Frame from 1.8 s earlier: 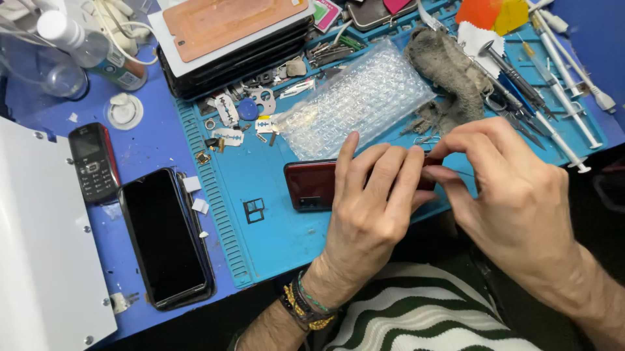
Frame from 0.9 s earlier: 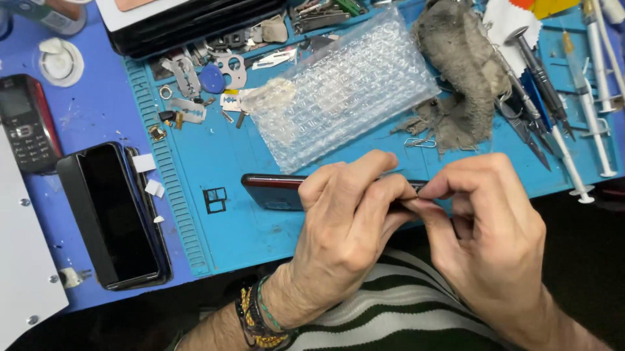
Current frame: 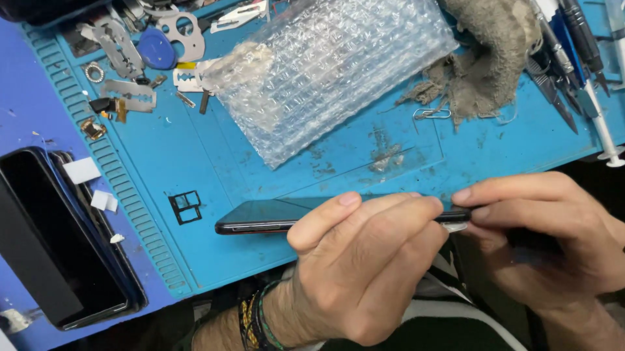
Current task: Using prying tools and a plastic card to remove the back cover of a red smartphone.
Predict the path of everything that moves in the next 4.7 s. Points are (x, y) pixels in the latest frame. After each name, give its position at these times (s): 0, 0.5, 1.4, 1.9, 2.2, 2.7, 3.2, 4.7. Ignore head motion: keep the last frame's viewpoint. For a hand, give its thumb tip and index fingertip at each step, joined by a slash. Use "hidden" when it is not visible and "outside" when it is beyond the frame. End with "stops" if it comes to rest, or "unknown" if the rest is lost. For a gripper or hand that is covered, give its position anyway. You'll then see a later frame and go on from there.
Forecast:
small white plastic card: (454, 227) (455, 236) (461, 227) (462, 229) (466, 227) (450, 225) (446, 227) (467, 228)
flat black pry strip: (527, 240) (540, 252) (560, 245) (611, 216) (548, 233) (556, 224) (551, 219) (586, 144)
left hand: (430, 237)/(446, 220) (438, 232)/(446, 252) (441, 219)/(454, 225) (432, 232)/(450, 232) (435, 233)/(450, 230) (425, 229)/(434, 235) (423, 221)/(422, 238) (445, 221)/(438, 241)
right hand: (467, 217)/(491, 216) (488, 240)/(498, 225) (482, 229)/(512, 220) (548, 196)/(554, 184) (507, 225)/(512, 215) (497, 205)/(498, 207) (503, 216)/(494, 205) (563, 132)/(551, 122)

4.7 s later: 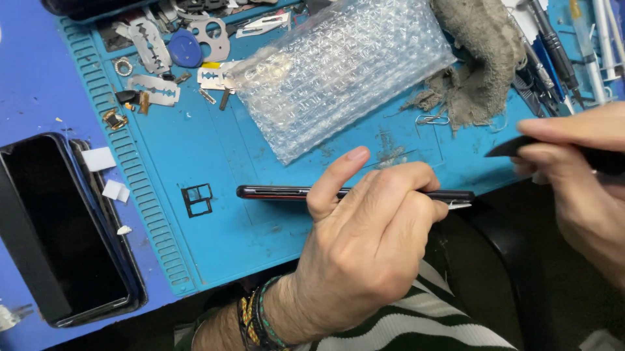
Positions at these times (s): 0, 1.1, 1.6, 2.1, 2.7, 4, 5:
red smartphone: (355, 195) (354, 189) (354, 191) (352, 190) (350, 195) (349, 191) (372, 181)
small white plastic card: (458, 206) (465, 197) (463, 199) (461, 198) (460, 194) (463, 185) (478, 198)
flat black pry strip: (557, 152) (485, 157) stops
silver metal pry tool: (538, 70) (538, 70) (546, 72) (607, 201) (584, 186) (568, 179) (617, 185)
left hand: (440, 201)/(434, 217) (450, 197)/(447, 193) (450, 199)/(446, 193) (433, 197)/(447, 190) (432, 184)/(444, 190) (438, 178)/(450, 174) (458, 191)/(467, 188)
right hand: (537, 140)/(527, 131) (580, 114)/(594, 97) (576, 107)/(576, 85) (597, 192)/(563, 186) (511, 207)/(542, 178) (532, 190)/(558, 167) (512, 188)/(555, 177)

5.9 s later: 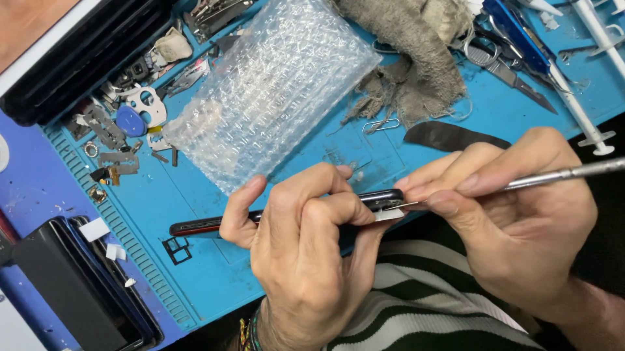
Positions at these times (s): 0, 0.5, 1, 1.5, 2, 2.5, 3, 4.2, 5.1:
red smartphone: (287, 215) (290, 222) (287, 234) (294, 231) (285, 236) (294, 226) (306, 237) (307, 223) (305, 229)
small white plastic card: (388, 214) (390, 223) (378, 244) (359, 233) (359, 239) (382, 236) (407, 240) (403, 225) (403, 232)
silver metal pry tool: (542, 178) (546, 179) (496, 215) (499, 216) (498, 225) (536, 222) (552, 213) (532, 208) (545, 196)
left hand: (384, 205)/(362, 215) (374, 208)/(364, 223) (355, 232)/(362, 250) (335, 217)/(349, 229) (336, 215)/(344, 233) (362, 216)/(361, 212) (383, 230)/(390, 225) (375, 217)/(381, 211) (377, 218)/(383, 218)
right hand: (431, 200)/(481, 177) (456, 200)/(498, 177) (492, 223)/(496, 205) (474, 216)/(480, 206) (447, 223)/(473, 203) (443, 209)/(474, 204) (446, 212)/(497, 198) (437, 209)/(486, 191) (454, 200)/(501, 197)

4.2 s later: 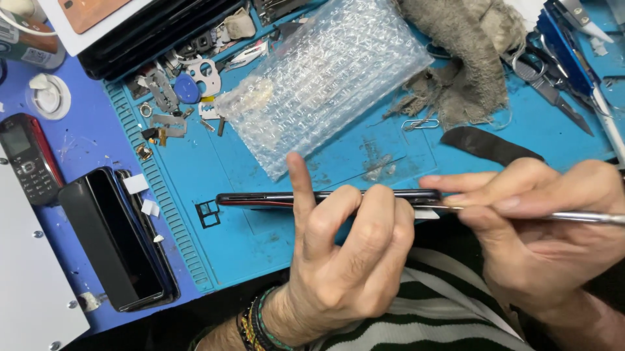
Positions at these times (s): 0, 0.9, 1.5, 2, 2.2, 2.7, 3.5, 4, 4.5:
red smartphone: (328, 200) (326, 204) (331, 207) (329, 207) (329, 208) (324, 206) (320, 208) (316, 216) (316, 210)
small white plastic card: (426, 214) (425, 222) (430, 226) (428, 231) (428, 230) (424, 234) (419, 238) (415, 244) (412, 244)
silver metal pry tool: (566, 215) (582, 206) (587, 216) (585, 234) (583, 230) (575, 222) (582, 246) (589, 256) (594, 248)
left hand: (398, 203)/(405, 198) (400, 204)/(406, 204) (399, 205)/(407, 208) (398, 201)/(403, 212) (397, 202)/(403, 211) (399, 205)/(404, 210) (391, 212)/(401, 210) (391, 220)/(398, 215) (385, 216)/(394, 212)
right hand: (462, 206)/(518, 192) (481, 200)/(534, 201) (464, 217)/(519, 207) (463, 228)/(524, 218) (458, 223)/(510, 216) (474, 224)/(523, 216) (454, 227)/(503, 229) (460, 232)/(516, 229) (470, 225)/(526, 229)

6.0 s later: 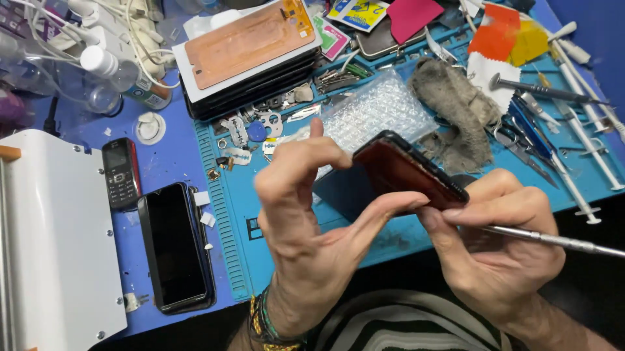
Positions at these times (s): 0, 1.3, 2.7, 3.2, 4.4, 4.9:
red smartphone: (395, 175) (352, 189) (345, 200) (362, 208) (345, 207) (343, 212)
silver metal pry tool: (547, 239) (498, 224) (520, 193) (561, 190) (534, 131) (549, 137)
left hand: (415, 196)/(345, 153) (380, 201)/(333, 184) (412, 205)/(361, 203) (419, 200)/(374, 215) (402, 216)/(349, 194) (395, 205)/(344, 198)
right hand: (425, 221)/(463, 216) (384, 220)/(417, 211) (420, 213)/(438, 191) (460, 196)/(471, 204) (406, 201)/(430, 174) (438, 174)/(485, 125)

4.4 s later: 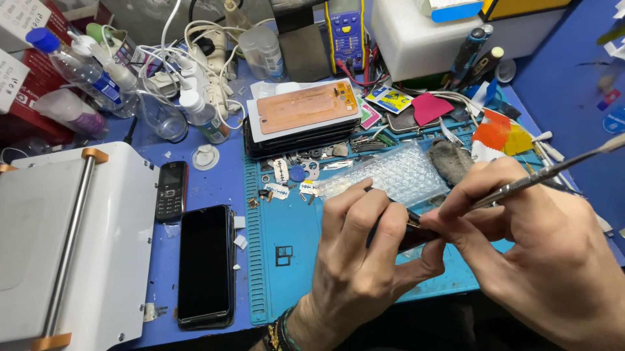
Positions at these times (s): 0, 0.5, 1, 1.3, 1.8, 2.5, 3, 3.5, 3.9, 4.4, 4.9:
red smartphone: (395, 222) (393, 227) (394, 221) (394, 221) (395, 219) (392, 220) (377, 210) (367, 203) (368, 210) stops
silver metal pry tool: (532, 179) (542, 183) (536, 198) (527, 203) (526, 194) (524, 189) (523, 185) (515, 157) (507, 165) (519, 201) (521, 198)
left hand: (441, 232)/(408, 206) (434, 225)/(402, 211) (437, 221)/(413, 212) (439, 222)/(412, 215) (432, 222)/(410, 215) (428, 220)/(404, 212) (421, 221)/(399, 203) (409, 218)/(399, 199) (405, 219)/(394, 203) (402, 219)/(388, 208) (399, 220)/(389, 205)
right hand: (440, 225)/(462, 203) (466, 205)/(501, 173) (450, 226)/(484, 193) (444, 228)/(475, 206) (446, 220)/(483, 202) (446, 223)/(483, 211) (438, 212)/(479, 199) (423, 204)/(453, 190) (425, 204)/(453, 185) (428, 213)/(472, 199) (451, 201)/(487, 187)

